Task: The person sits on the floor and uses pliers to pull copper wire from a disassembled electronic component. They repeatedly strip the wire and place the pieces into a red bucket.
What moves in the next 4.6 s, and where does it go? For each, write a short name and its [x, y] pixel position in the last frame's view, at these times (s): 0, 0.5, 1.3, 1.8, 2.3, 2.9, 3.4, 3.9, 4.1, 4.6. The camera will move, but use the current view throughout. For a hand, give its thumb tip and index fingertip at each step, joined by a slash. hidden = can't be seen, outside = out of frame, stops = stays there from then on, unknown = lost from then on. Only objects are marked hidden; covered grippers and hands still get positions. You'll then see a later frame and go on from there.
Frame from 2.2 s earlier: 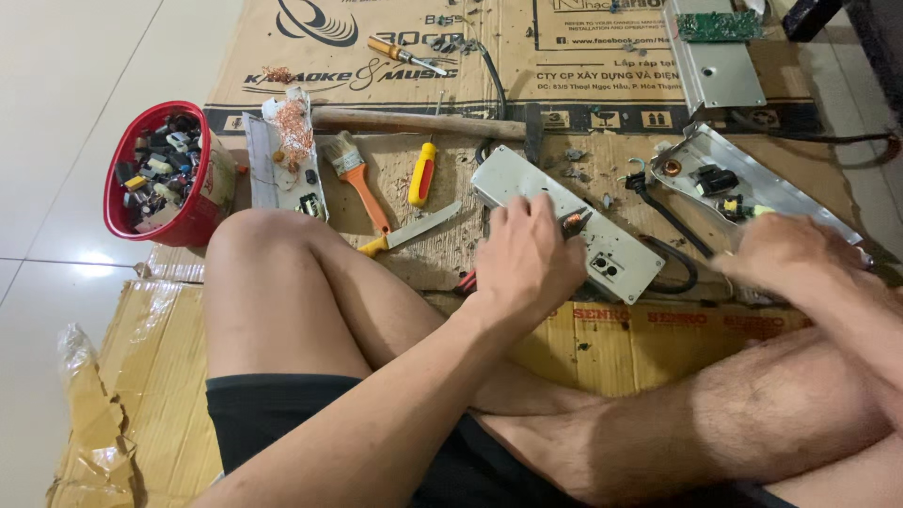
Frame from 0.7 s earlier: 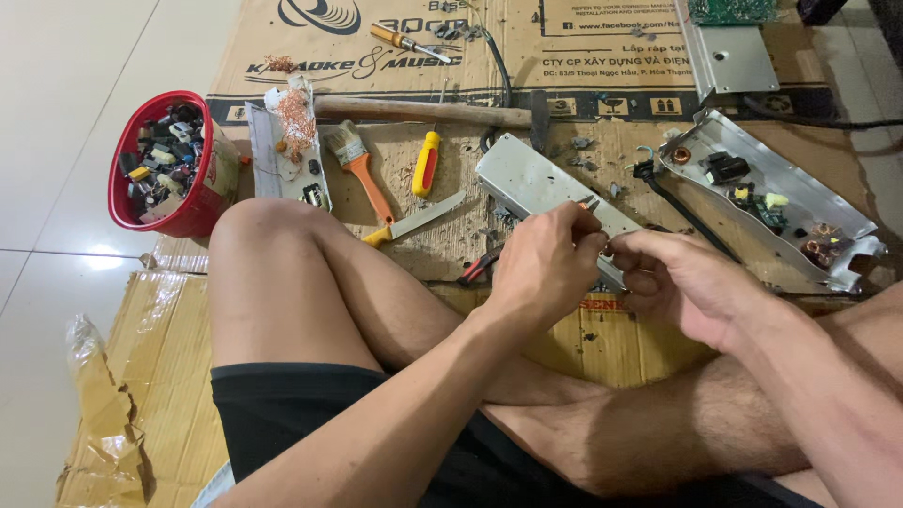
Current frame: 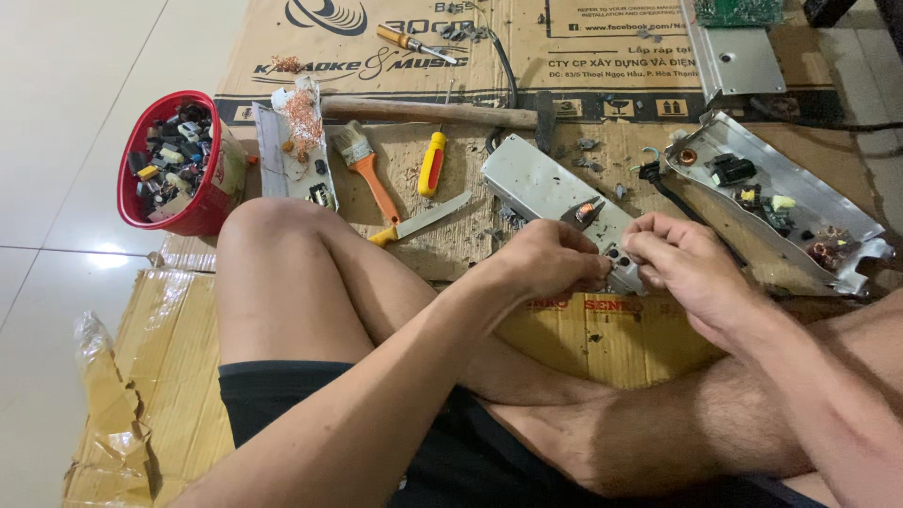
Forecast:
small copper-wound ring coil: [612, 254] [589, 238] [586, 231] [600, 241] [594, 239] [608, 254] [592, 263] [589, 235] [591, 254] [573, 234]
left hand: [610, 264]/[597, 263] [586, 233]/[587, 241] [579, 228]/[584, 229] [590, 238]/[595, 238] [585, 238]/[589, 239] [598, 248]/[594, 245] [586, 263]/[584, 260] [586, 227]/[577, 234] [584, 245]/[573, 247] [568, 222]/[562, 229]
right hand: [625, 242]/[625, 246] [632, 234]/[634, 240] [621, 242]/[607, 234] [610, 238]/[601, 242] [621, 236]/[610, 250] [618, 251]/[605, 266] [607, 260]/[618, 282] [627, 274]/[636, 287] [633, 230]/[641, 250] [612, 303]/[631, 322]

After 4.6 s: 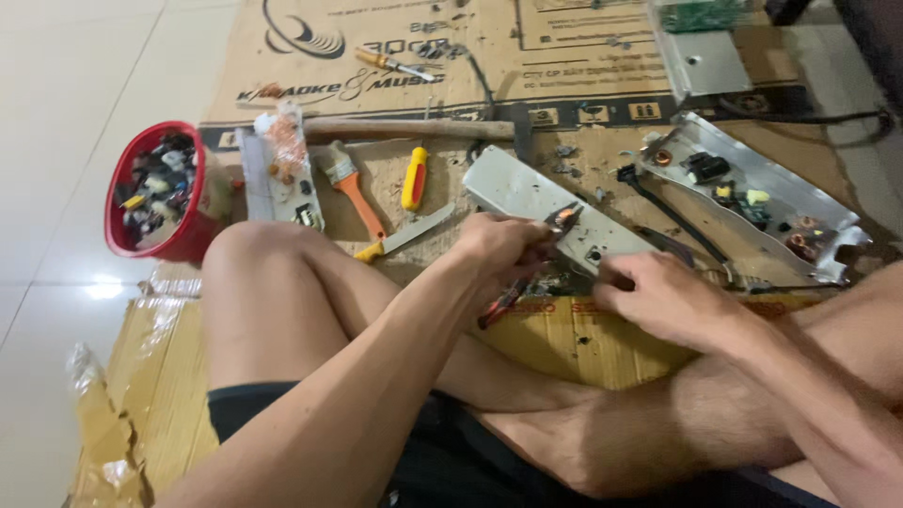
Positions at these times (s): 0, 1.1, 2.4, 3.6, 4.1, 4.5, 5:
small copper-wound ring coil: [553, 236] hidden [561, 261] [561, 269] [549, 241] [561, 239] [569, 251]
left hand: [547, 225]/[542, 232] [548, 247]/[552, 250] [553, 251]/[558, 245] [550, 267]/[555, 268] [550, 240]/[552, 239] [556, 233]/[559, 235] [568, 240]/[570, 236]
right hand: [593, 302]/[613, 319] [572, 264]/[581, 261] [582, 258]/[574, 266] [593, 273]/[584, 293] [581, 258]/[576, 283] [583, 240]/[573, 260] [570, 267]/[561, 286]

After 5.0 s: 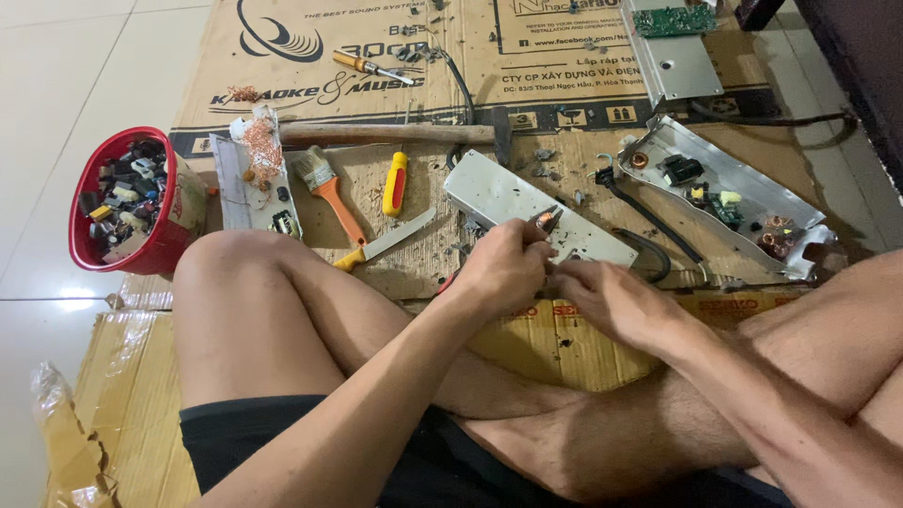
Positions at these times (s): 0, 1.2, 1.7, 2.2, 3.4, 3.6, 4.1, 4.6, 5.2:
small copper-wound ring coil: [552, 258] [530, 252] [548, 248] [546, 243] [524, 233] [554, 242] [538, 229] [544, 234] [564, 235]
left hand: [550, 248]/[552, 244] [521, 245]/[523, 245] [542, 251]/[551, 258] [548, 243]/[547, 239] [522, 239]/[526, 231] [555, 247]/[556, 248] [540, 233]/[535, 233] [543, 236]/[542, 236] [558, 241]/[559, 233]
right hand: [553, 275]/[546, 293] [584, 254]/[573, 249] [594, 239]/[556, 214] [588, 229]/[597, 257] [595, 237]/[591, 259] [624, 226]/[604, 236] [569, 235]/[576, 237] [574, 239]/[584, 251] [585, 241]/[582, 259]

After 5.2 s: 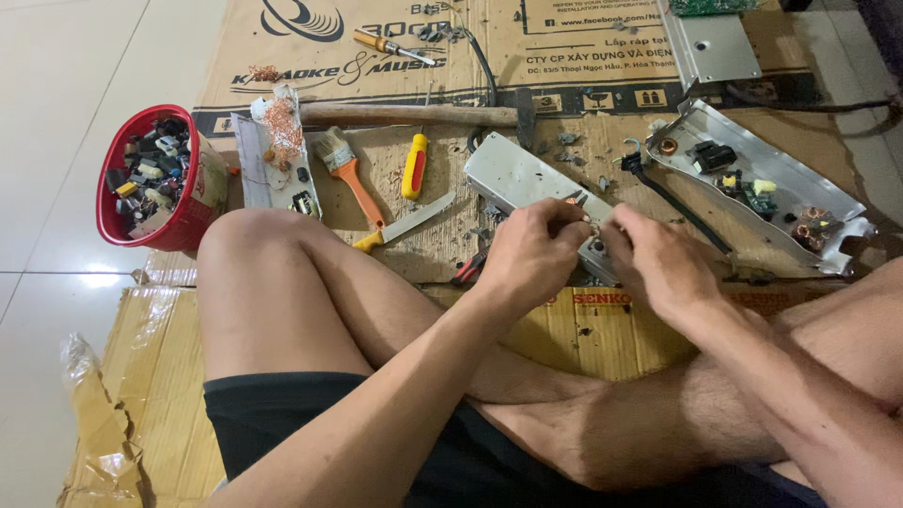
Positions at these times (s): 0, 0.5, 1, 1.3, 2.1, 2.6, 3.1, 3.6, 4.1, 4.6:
small copper-wound ring coil: [588, 222] [579, 191] [598, 201] [564, 186] [560, 197] [568, 193] [580, 208] [579, 201] [548, 180] [566, 204]
thin copper wire strand: hidden hidden hidden hidden hidden hidden [621, 199] [705, 358] [686, 295] hidden
left hand: [583, 227]/[583, 219] [575, 194]/[578, 197] [602, 209]/[602, 204] [569, 197]/[571, 190] [560, 204]/[556, 200] [568, 199]/[564, 191] [583, 213]/[585, 218] [575, 210]/[575, 207] [556, 189]/[553, 191] [568, 213]/[562, 209]
right hand: [610, 228]/[605, 247] [654, 208]/[646, 228] [624, 226]/[613, 247] [593, 254]/[580, 261] [596, 205]/[598, 232] [597, 230]/[582, 244] [632, 185]/[640, 205] [606, 233]/[597, 260] [625, 193]/[658, 224] [580, 235]/[576, 265]

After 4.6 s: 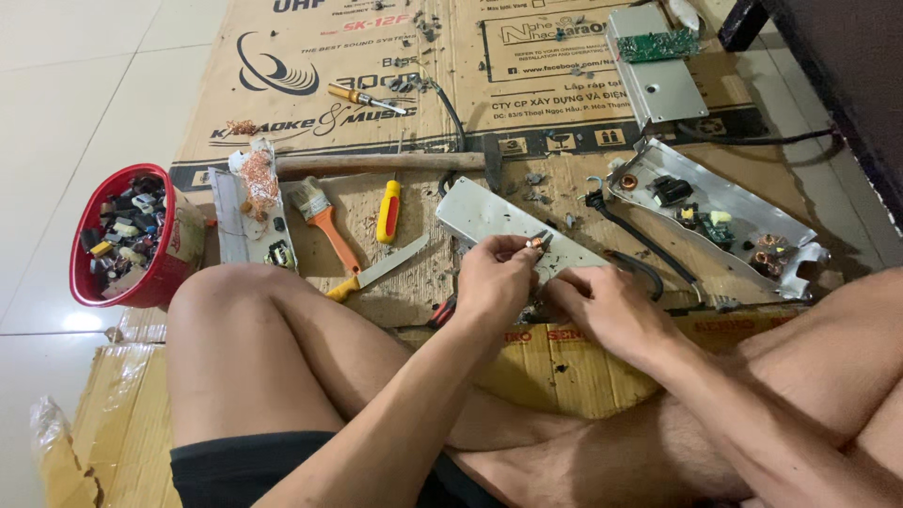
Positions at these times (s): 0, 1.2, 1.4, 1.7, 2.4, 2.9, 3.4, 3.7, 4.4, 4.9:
small copper-wound ring coil: [533, 244] [538, 246] [533, 252] [542, 253] [570, 245] [570, 251] [562, 273] [560, 270] [565, 270] [562, 257]
thin copper wire strand: hidden hidden hidden hidden [577, 281] [505, 300] [430, 319] [383, 331] [394, 369] [342, 325]
left hand: [535, 254]/[530, 249] [538, 250]/[533, 244] [532, 260]/[527, 248] [538, 263]/[536, 253] [525, 242]/[529, 248] [572, 273]/[566, 280] [550, 276]/[537, 278] [542, 271]/[544, 273] [551, 284]/[549, 293] [523, 243]/[517, 254]
right hand: [546, 276]/[545, 305] [533, 254]/[527, 256] [532, 262]/[526, 257] [545, 269]/[535, 256] [572, 250]/[566, 250] [573, 258]/[570, 259] [566, 274]/[576, 275] [567, 275]/[567, 282] [567, 271]/[575, 280] [566, 261]/[568, 262]

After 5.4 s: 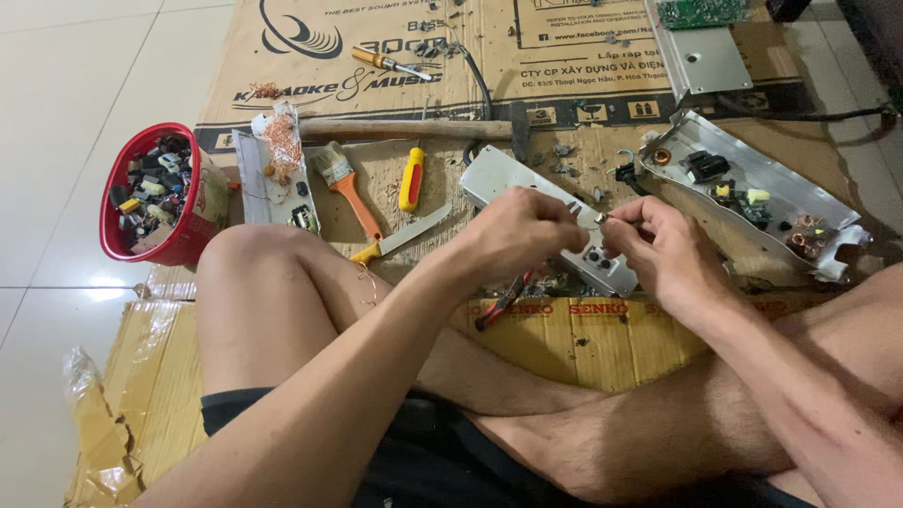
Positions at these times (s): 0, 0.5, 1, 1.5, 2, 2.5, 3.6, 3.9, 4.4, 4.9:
small copper-wound ring coil: [601, 219] [582, 243] [610, 221] [586, 248] [601, 255] [584, 258] [596, 234] [613, 221] [590, 241] [648, 203]
thin copper wire strand: [370, 286] [373, 278] [377, 271] [365, 290] [456, 422] [465, 376] [419, 384] [432, 342] [452, 281] [383, 349]
left hand: [583, 232]/[580, 250] [561, 190]/[562, 199] [593, 246]/[604, 267] [580, 210]/[574, 223] [579, 251]/[573, 263] [573, 231]/[565, 233] [535, 201]/[527, 222] [615, 267]/[604, 285] [526, 166]/[526, 193] [576, 301]/[556, 305]
right hand: [604, 225]/[606, 226] [587, 249]/[586, 255] [612, 228]/[616, 230] [586, 253]/[590, 267] [590, 255]/[588, 277] [585, 265]/[591, 266] [602, 237]/[598, 241] [606, 232]/[611, 236] [597, 249]/[589, 249] [648, 211]/[641, 221]

